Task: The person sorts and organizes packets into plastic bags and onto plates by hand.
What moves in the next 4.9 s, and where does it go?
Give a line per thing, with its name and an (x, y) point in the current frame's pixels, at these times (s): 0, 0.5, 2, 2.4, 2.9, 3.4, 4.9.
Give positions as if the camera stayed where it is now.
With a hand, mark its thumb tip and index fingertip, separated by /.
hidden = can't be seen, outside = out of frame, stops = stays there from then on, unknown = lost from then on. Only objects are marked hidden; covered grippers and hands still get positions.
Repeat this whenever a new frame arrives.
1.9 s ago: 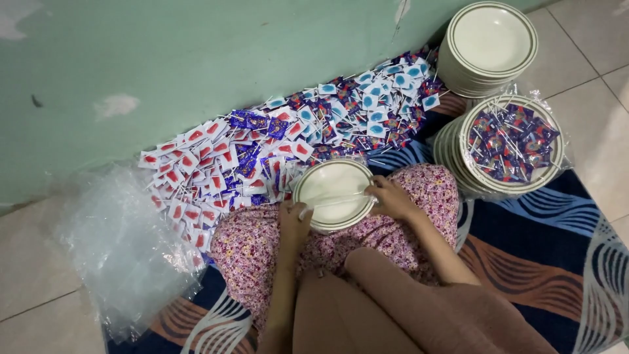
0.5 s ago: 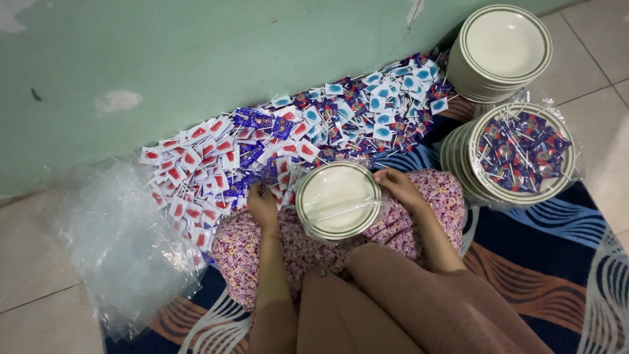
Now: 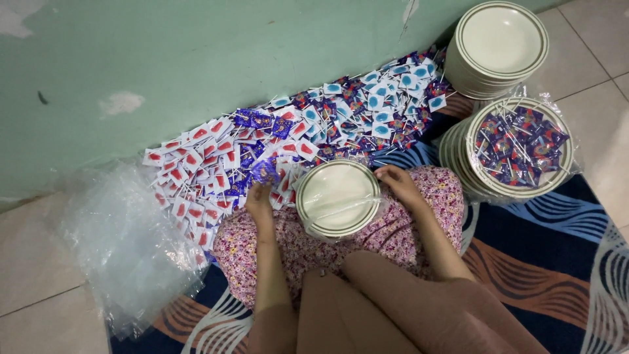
cream plate with green rim: (338, 198) (328, 190) stops
clear plastic bag: (339, 195) (337, 190) (333, 179) stops
purple lollipop packet: (261, 172) (330, 203) (328, 204) (327, 205) (317, 191) (314, 181) (314, 181)
purple lollipop packet: (269, 170) (344, 212) (340, 189) (337, 200) (334, 199) (334, 170) (334, 170)
left hand: (274, 181)/(265, 178) (336, 217)/(332, 214) (328, 214)/(323, 201) (326, 214)/(324, 204) (324, 214)/(321, 202) (327, 210)/(328, 205) (264, 198)/(237, 191)
right hand: (374, 176)/(373, 171) (348, 200)/(349, 199) (334, 211)/(339, 196) (345, 207)/(340, 201) (344, 205)/(339, 201) (339, 205)/(338, 191) (346, 213)/(343, 203)

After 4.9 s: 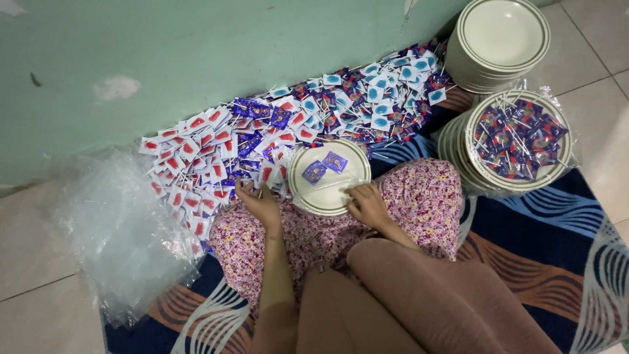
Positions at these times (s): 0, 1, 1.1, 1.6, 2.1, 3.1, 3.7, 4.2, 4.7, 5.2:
purple and white lollipop packet: (265, 176) (325, 200) (335, 202) (320, 187) (318, 173) stops
purple and white lollipop packet: (272, 175) (350, 195) (355, 199) (336, 187) (336, 171) stops
purple and white lollipop packet: hidden hidden hidden hidden hidden hidden hidden (263, 177) (276, 175) (327, 195)
purple and white lollipop packet: hidden hidden hidden hidden hidden hidden hidden hidden (282, 177) (355, 187)
left hand: (264, 186)/(237, 179) (328, 205)/(329, 199) (331, 209)/(335, 204) (329, 207)/(325, 195) (335, 199)/(323, 186) (286, 181)/(270, 164) (289, 191)/(277, 168) (260, 180)/(235, 159) (273, 174)/(266, 170) (323, 203)/(325, 198)
right hand: (347, 203)/(343, 192) (361, 198)/(357, 191) (362, 199)/(360, 195) (336, 205)/(339, 192) (335, 198)/(339, 181) (343, 199)/(338, 185) (344, 198)/(338, 185) (344, 197)/(338, 184) (346, 196)/(342, 188) (357, 192)/(359, 185)

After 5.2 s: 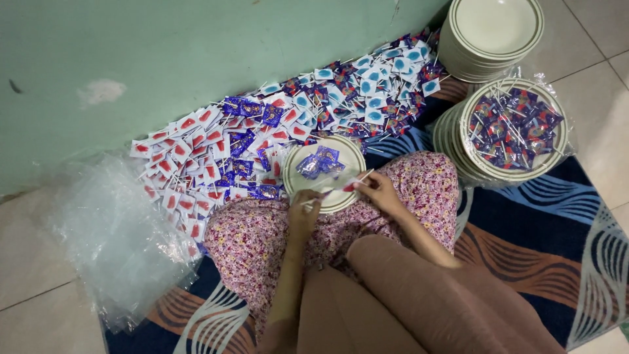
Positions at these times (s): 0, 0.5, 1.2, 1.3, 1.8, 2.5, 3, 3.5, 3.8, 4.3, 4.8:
purple and white lollipop packet: (323, 194) (321, 186) (312, 168) (312, 168) (309, 168) (309, 168) (309, 168) hidden hidden hidden hidden
purple and white lollipop packet: (351, 185) (338, 184) (337, 164) (336, 164) (332, 163) (332, 163) (332, 163) hidden hidden hidden hidden
purple lollipop packet: hidden hidden hidden hidden hidden (251, 174) (256, 176) (324, 196) (329, 199) (321, 195) (323, 193)
purple lollipop packet: hidden hidden hidden hidden hidden hidden (264, 173) (339, 191) (342, 192) (346, 190) (333, 197)
left hand: (319, 202)/(321, 197) (323, 200)/(322, 194) (333, 198)/(324, 185) (333, 199)/(326, 182) (287, 176)/(285, 171) (268, 190)/(261, 177) (267, 171)/(260, 171) (341, 192)/(329, 193) (349, 192)/(336, 192) (322, 200)/(320, 193) (322, 202)/(320, 199)
right hand: (353, 190)/(355, 182) (339, 197)/(341, 195) (336, 197)/(338, 178) (336, 197)/(335, 178) (338, 197)/(333, 183) (339, 197)/(333, 185) (337, 197)/(332, 187) (340, 208)/(336, 194) (338, 194)/(338, 189) (343, 183)/(348, 176) (333, 192)/(341, 192)

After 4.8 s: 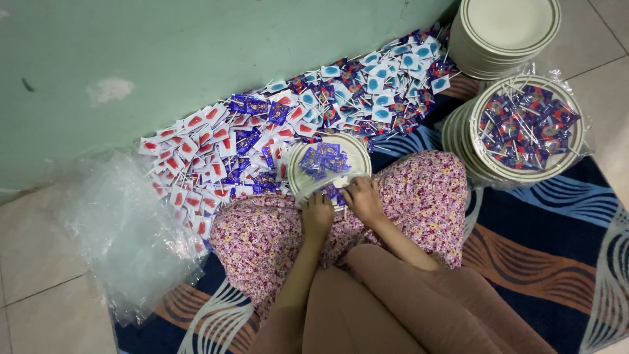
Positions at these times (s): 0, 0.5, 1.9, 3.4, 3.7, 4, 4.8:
purple lollipop packet: (328, 193) (315, 181) (313, 168) hidden hidden hidden hidden
purple lollipop packet: (339, 197) (333, 185) (333, 166) hidden hidden hidden hidden
purple and white lollipop packet: hidden hidden hidden (261, 166) (317, 191) (331, 199) (333, 193)
purple and white lollipop packet: hidden hidden hidden (270, 166) (325, 192) (339, 196) (346, 186)
left hand: (328, 202)/(326, 198) (328, 197)/(318, 190) (337, 197)/(324, 184) (270, 170)/(266, 170) (328, 199)/(318, 188) (340, 205)/(334, 194) (332, 202)/(333, 197)
right hand: (339, 191)/(347, 192) (335, 203)/(336, 184) (340, 200)/(335, 182) (339, 202)/(332, 182) (342, 193)/(336, 186) (344, 198)/(342, 190) (342, 196)/(342, 190)

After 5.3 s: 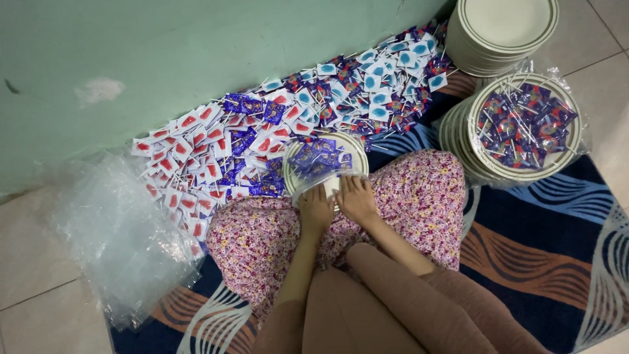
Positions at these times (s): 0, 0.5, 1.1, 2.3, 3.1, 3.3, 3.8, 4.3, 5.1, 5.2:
purple and white lollipop packet: hidden hidden hidden hidden hidden hidden hidden hidden (288, 160) (309, 180)
bunch of purple lollipop packets: hidden hidden hidden hidden (271, 112) (271, 112) (271, 112) (272, 111) (294, 146) (305, 161)
left hand: (334, 200)/(322, 184) (311, 184)/(308, 183) (261, 171)/(262, 166) (263, 172)/(265, 167) (268, 171)/(269, 166) (267, 171)/(269, 165) (271, 171)/(273, 166) (271, 170)/(273, 164) (282, 169)/(282, 161) (306, 176)/(289, 159)
right hand: (338, 193)/(342, 174) (336, 195)/(334, 187) (298, 145)/(288, 136) (309, 134)/(301, 127) (301, 141)/(300, 140) (316, 139)/(315, 138) (325, 122)/(322, 110) (279, 131)/(276, 110) (303, 149)/(302, 145) (316, 168)/(313, 165)

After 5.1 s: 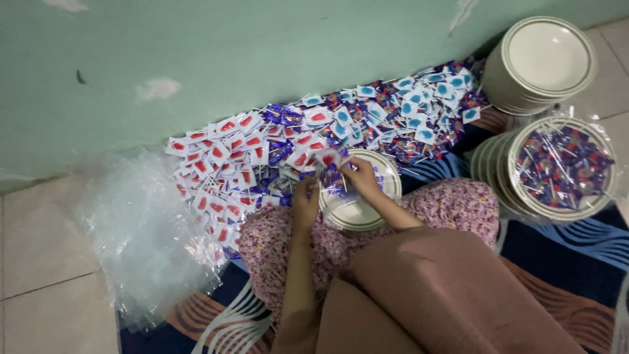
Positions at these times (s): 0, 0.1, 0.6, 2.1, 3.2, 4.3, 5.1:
purple and white lollipop packet: (322, 177) (343, 198) (354, 212) (356, 214) (338, 200) (341, 192) (339, 189)
bunch of purple lollipop packets: (330, 163) (341, 179) (390, 192) (392, 204) (361, 204) (365, 191) (362, 185)
left hand: (316, 185)/(315, 177) (341, 195)/(324, 176) (352, 216)/(351, 212) (355, 220)/(356, 207) (354, 219)/(342, 207) (357, 216)/(354, 203) (307, 220)/(300, 187)
right hand: (338, 167)/(337, 163) (351, 187)/(348, 183) (392, 201)/(389, 191) (394, 217)/(388, 201) (364, 219)/(359, 212) (361, 212)/(364, 198) (365, 214)/(362, 204)

